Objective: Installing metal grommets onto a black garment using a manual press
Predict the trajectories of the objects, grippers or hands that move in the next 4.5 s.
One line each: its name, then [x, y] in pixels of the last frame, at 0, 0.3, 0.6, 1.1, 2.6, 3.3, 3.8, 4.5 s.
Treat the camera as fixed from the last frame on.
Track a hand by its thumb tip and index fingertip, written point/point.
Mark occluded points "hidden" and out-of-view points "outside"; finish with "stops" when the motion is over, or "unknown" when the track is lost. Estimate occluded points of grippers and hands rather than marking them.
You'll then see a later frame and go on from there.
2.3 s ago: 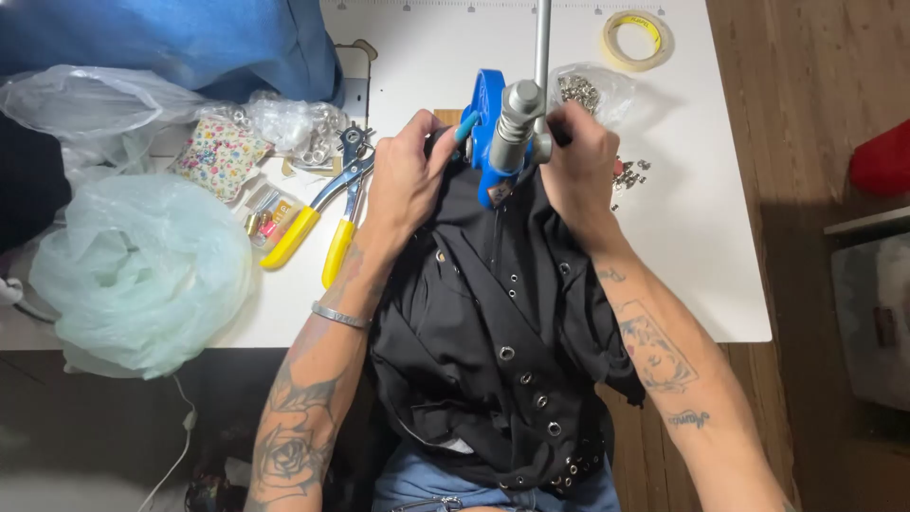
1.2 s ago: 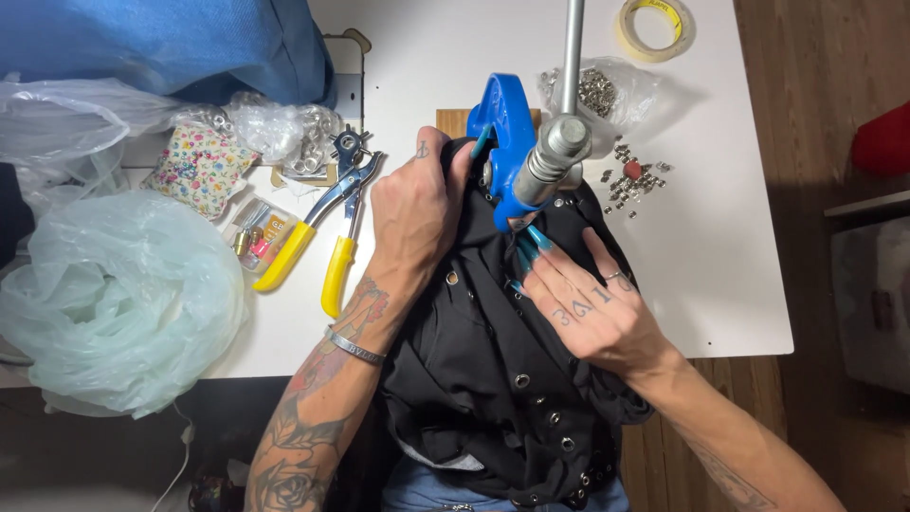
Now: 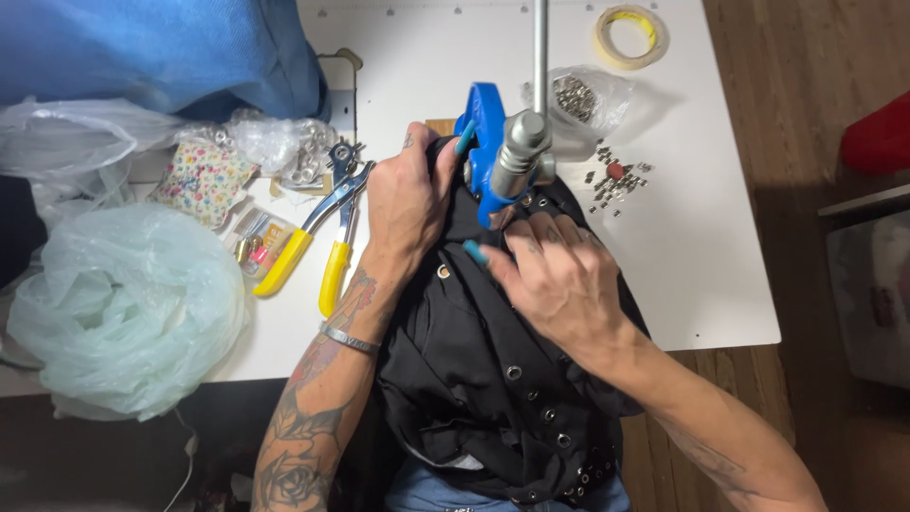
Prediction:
black garment with grommets: [498, 338] [495, 337] [503, 334] [525, 324] [529, 331] stops
right hand: [481, 255]/[519, 246] [487, 246]/[507, 255] [548, 247]/[555, 256] [661, 236]/[649, 205] [700, 267]/[680, 237] [708, 265]/[678, 247] [729, 286]/[698, 281] [716, 306]/[687, 291]

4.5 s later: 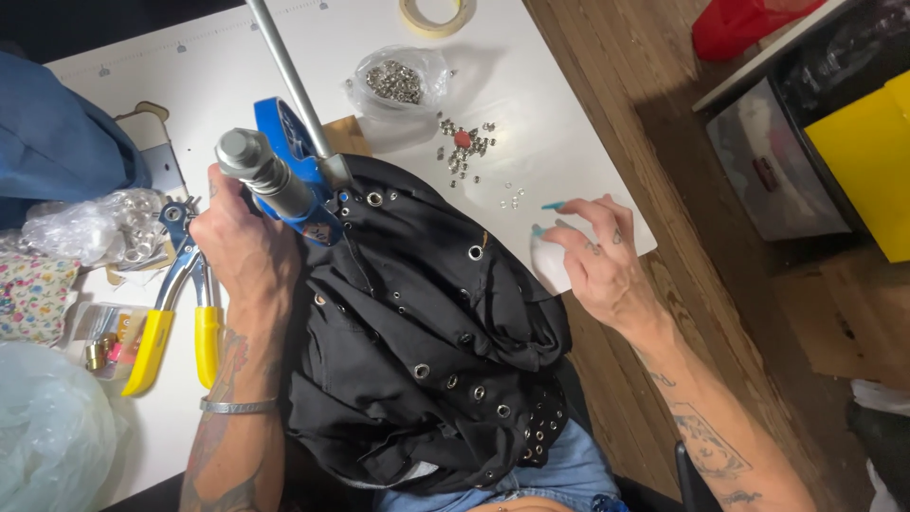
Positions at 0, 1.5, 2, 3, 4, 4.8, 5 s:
black garment with grommets: [421, 327] [424, 327] [424, 328] [425, 328] [377, 352] stops
left hand: [264, 177]/[249, 184] [265, 175]/[249, 184] [257, 190]/[251, 213] [257, 189]/[253, 219] [267, 175]/[246, 185] stops
right hand: [576, 242]/[547, 237] [569, 264]/[562, 226] [583, 277]/[572, 222] [579, 282]/[572, 286] [324, 252]/[323, 245] [347, 232]/[344, 230] [323, 242]/[324, 246]

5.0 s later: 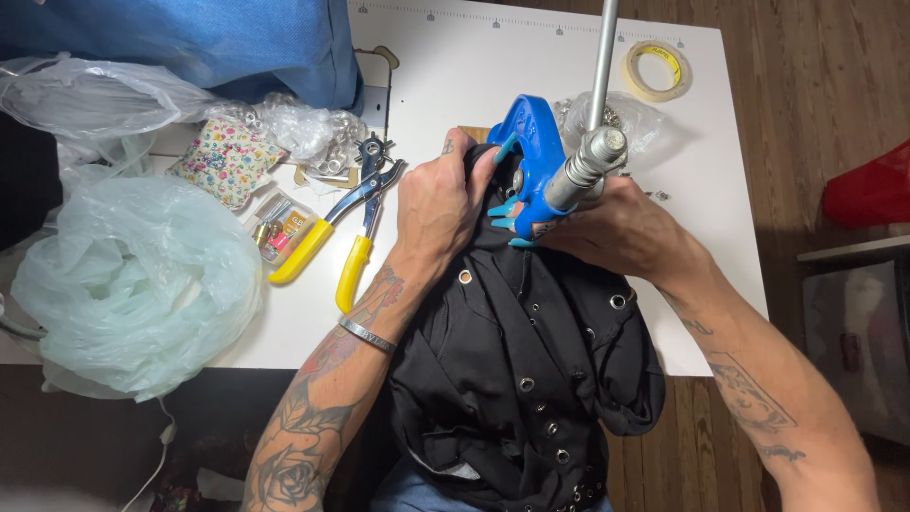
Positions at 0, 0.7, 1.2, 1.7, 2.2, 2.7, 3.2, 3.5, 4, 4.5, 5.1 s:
right hand: [531, 232]/[527, 235] [543, 237]/[540, 239] [535, 240]/[534, 239] [523, 243]/[513, 238] [523, 244]/[522, 229] [536, 241]/[535, 238] [526, 240]/[528, 238] [522, 245]/[524, 239] [527, 250]/[527, 237] [517, 256]/[520, 243] [529, 244]/[532, 237]

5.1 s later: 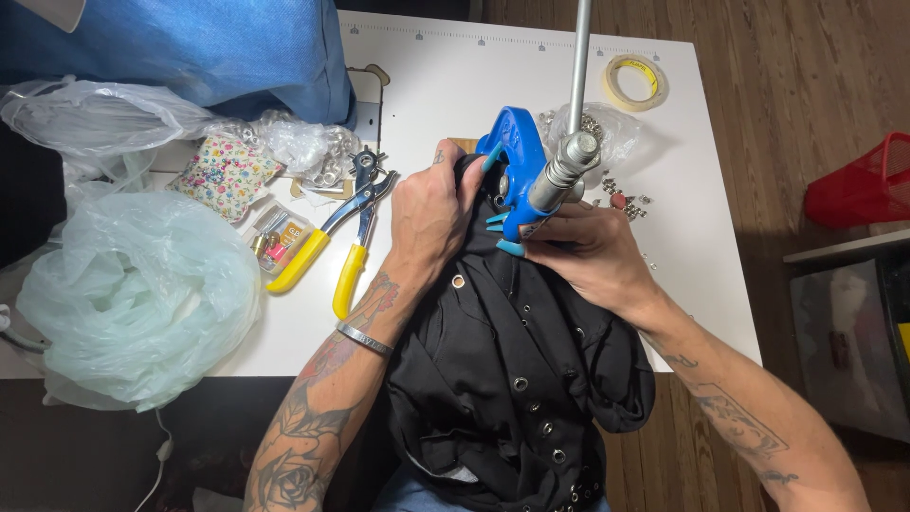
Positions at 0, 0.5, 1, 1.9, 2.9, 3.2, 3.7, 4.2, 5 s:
black garment with grommets: [505, 347] [506, 346] [505, 346] [484, 347] [493, 352] [490, 352] [498, 350] [492, 340] [459, 351]
left hand: [488, 162]/[460, 167] [488, 162]/[460, 166] [487, 162]/[460, 165] [467, 152]/[453, 176] [459, 155]/[454, 183] [460, 156]/[455, 184] [459, 153]/[454, 178] [445, 152]/[451, 179] [343, 205]/[334, 201]
right hand: [517, 246]/[519, 239] [506, 250]/[511, 235] [492, 253]/[505, 227] [513, 298]/[524, 278] [450, 254]/[454, 243] [450, 255]/[456, 246] [438, 271]/[446, 258] [421, 282]/[421, 268] [436, 288]/[456, 267]

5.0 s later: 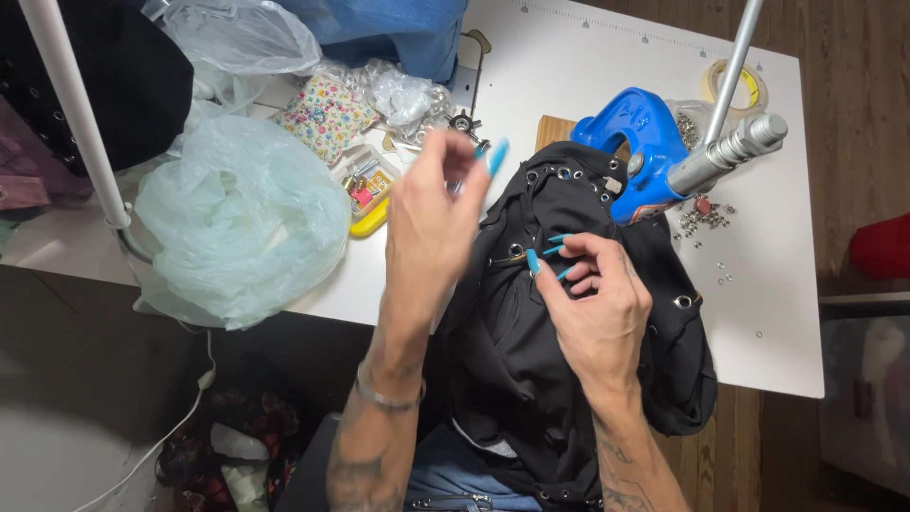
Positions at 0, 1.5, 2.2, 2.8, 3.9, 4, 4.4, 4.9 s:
left hand: [487, 160]/[471, 156] [472, 237]/[480, 225] [467, 234]/[477, 224] [464, 239]/[476, 226] [471, 238]/[476, 226] [474, 237]/[476, 223] [476, 233]/[475, 219] [529, 228]/[532, 179]
right hand: [541, 262]/[568, 243] [540, 258]/[547, 246] [498, 238]/[502, 220] [495, 237]/[499, 225] [484, 229]/[512, 248] [484, 227]/[510, 244] [512, 225]/[520, 242] [691, 271]/[687, 273]

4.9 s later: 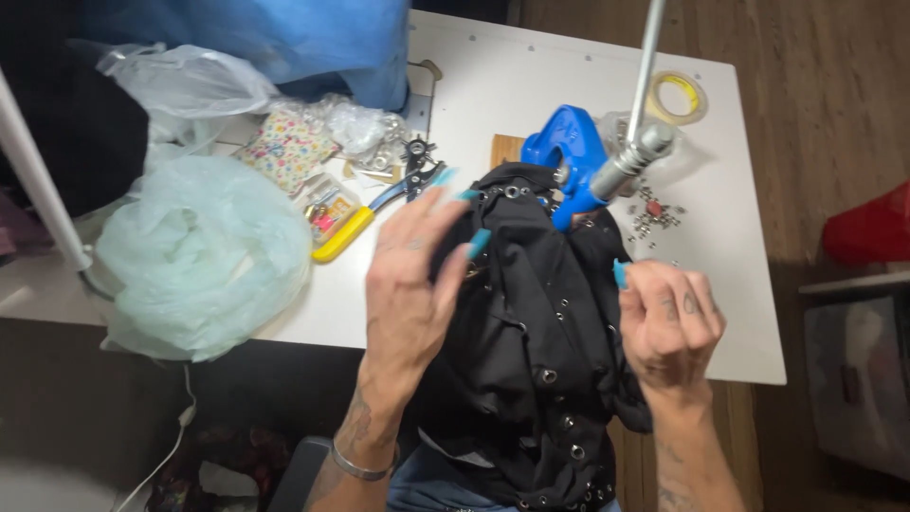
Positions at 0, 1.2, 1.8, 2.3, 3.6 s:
left hand: [466, 244]/[463, 198] [566, 240]/[560, 217] stops
right hand: [627, 273]/[626, 275] [571, 232]/[570, 230] [559, 223]/[569, 234] stops

